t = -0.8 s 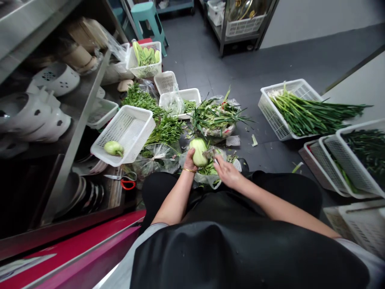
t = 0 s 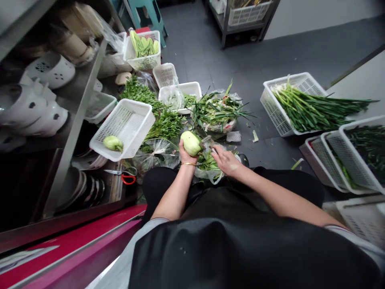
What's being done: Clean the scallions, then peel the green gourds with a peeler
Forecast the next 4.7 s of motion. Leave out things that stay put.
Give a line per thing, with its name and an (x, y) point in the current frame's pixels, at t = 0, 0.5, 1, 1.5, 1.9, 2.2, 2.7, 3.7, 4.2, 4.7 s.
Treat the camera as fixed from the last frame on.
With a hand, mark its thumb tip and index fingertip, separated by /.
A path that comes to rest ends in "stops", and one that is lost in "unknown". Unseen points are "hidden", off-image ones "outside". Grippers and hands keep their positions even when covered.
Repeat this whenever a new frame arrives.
partly peeled green gourd: (191, 144) (189, 145) (194, 145) (203, 154) (211, 156) (209, 155) (207, 153) (199, 147) (196, 144) (192, 145)
metal vegetable peeler: (209, 144) (210, 169) (212, 157) (215, 144) (220, 146) (219, 144) (229, 165) (208, 140) (206, 142) (212, 164)
left hand: (182, 139)/(191, 135) (177, 139)/(188, 133) (187, 142)/(193, 136) (197, 151)/(203, 143) (208, 151)/(213, 148) (208, 154)/(210, 146) (206, 154)/(202, 142) (195, 145)/(197, 137) (189, 140)/(193, 135) (184, 139)/(189, 134)

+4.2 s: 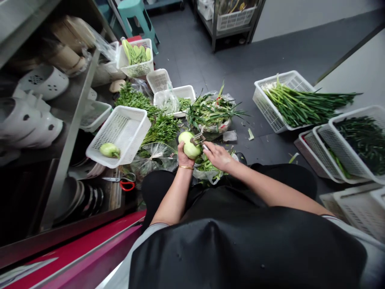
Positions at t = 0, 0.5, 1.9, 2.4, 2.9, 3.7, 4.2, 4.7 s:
partly peeled green gourd: (191, 144) (187, 146) (192, 147) (190, 145) (189, 145) (198, 151) (197, 149) (196, 147)
metal vegetable peeler: (200, 142) (208, 163) (217, 151) (222, 160) (224, 174) (206, 139) (213, 141) (222, 174)
left hand: (183, 142)/(188, 136) (179, 140)/(183, 136) (187, 144)/(189, 136) (185, 144)/(184, 135) (182, 144)/(184, 135) (198, 152)/(195, 138) (185, 145)/(197, 142) (190, 143)/(192, 138)
right hand: (206, 152)/(202, 146) (211, 167)/(206, 158) (214, 153)/(210, 149) (224, 167)/(221, 166) (225, 175)/(225, 177) (216, 149)/(212, 146) (219, 147)/(216, 147) (223, 174)/(221, 173)

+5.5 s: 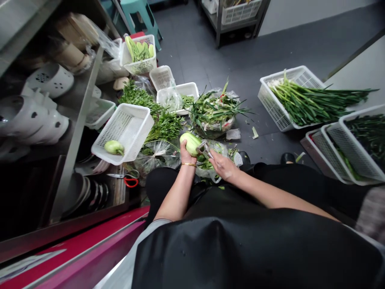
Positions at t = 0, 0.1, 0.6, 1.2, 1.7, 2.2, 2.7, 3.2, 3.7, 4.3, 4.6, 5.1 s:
metal vegetable peeler: (205, 150) (214, 170) (209, 139) (222, 164) (213, 145) (225, 171) (215, 153) (210, 138) (221, 162) (221, 173) (200, 133) (215, 140)
left hand: (185, 140)/(188, 137) (183, 141)/(187, 138) (187, 141)/(186, 135) (186, 140)/(185, 135) (183, 141)/(190, 136) (189, 141)/(191, 135) (180, 139)/(185, 133) (189, 141)/(199, 139) (189, 141)/(191, 134) (186, 140)/(187, 134) (191, 143)/(195, 135) (186, 140)/(194, 135)
right hand: (212, 163)/(209, 157) (215, 172)/(212, 168) (214, 151)/(211, 145) (223, 168)/(221, 165) (216, 154)/(212, 151) (228, 169)/(225, 168) (217, 164)/(213, 157) (217, 145)/(213, 141) (223, 172)/(222, 172) (224, 178)/(224, 179) (206, 140)/(206, 141) (219, 146)/(218, 146)

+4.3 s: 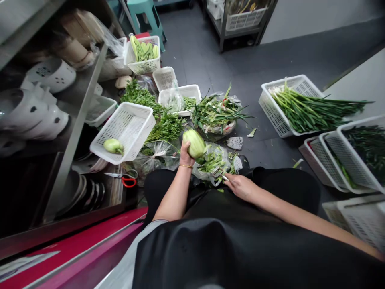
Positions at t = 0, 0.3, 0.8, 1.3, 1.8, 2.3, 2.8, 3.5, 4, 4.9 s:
partly peeled green gourd: (194, 144) (199, 148) (196, 147) (195, 145) (190, 143) (195, 147) (207, 152) (205, 153) (197, 149) (180, 141)
metal vegetable peeler: (222, 176) (203, 135) (217, 143) (224, 172) (218, 163) (212, 140) (214, 145) (215, 148) (204, 144) (201, 155)
left hand: (188, 142)/(189, 135) (193, 146)/(197, 137) (188, 142)/(196, 137) (188, 141)/(194, 136) (184, 140)/(189, 135) (187, 143)/(193, 136) (200, 143)/(208, 142) (202, 149)/(203, 141) (192, 146)/(198, 142) (174, 141)/(175, 134)
right hand: (225, 181)/(225, 182) (209, 143)/(208, 143) (222, 149)/(220, 149) (227, 176)/(226, 175) (219, 170)/(216, 165) (218, 151)/(214, 146) (218, 155)/(216, 149) (220, 161)/(217, 150) (212, 152)/(206, 143) (205, 160)/(201, 152)

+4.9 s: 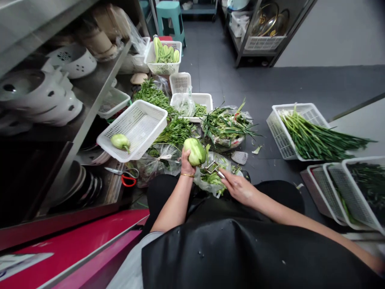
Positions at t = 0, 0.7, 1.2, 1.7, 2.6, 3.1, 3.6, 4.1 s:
partly peeled green gourd: (195, 151) (197, 152) (194, 151) (197, 152) (201, 155) (198, 151) (194, 149) (195, 149)
metal vegetable peeler: (215, 169) (214, 151) (215, 159) (218, 155) (234, 175) (230, 176) (224, 169) (219, 159)
left hand: (189, 150)/(190, 143) (188, 149)/(191, 142) (185, 149)/(185, 142) (193, 152)/(193, 142) (197, 153)/(200, 145) (194, 148)/(196, 143) (189, 147)/(190, 142) (189, 146)/(192, 141)
right hand: (219, 176)/(215, 166) (221, 164)/(217, 153) (224, 174)/(219, 165) (225, 169)/(218, 159) (239, 180)/(230, 173) (233, 184)/(226, 175) (227, 179)/(221, 171) (223, 172)/(219, 161)

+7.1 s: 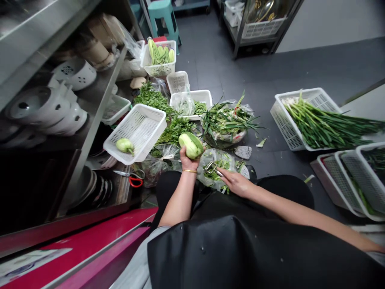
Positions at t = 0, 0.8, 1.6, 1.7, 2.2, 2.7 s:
partly peeled green gourd: (191, 145) (213, 155) (204, 152) (205, 151) (200, 149) (199, 147)
metal vegetable peeler: hidden (226, 142) (229, 179) (235, 163) (226, 163) (230, 164)
left hand: (185, 145)/(191, 138) (209, 154)/(213, 146) (200, 154)/(201, 142) (201, 155)/(202, 142) (194, 150)/(200, 141) (194, 147)/(194, 138)

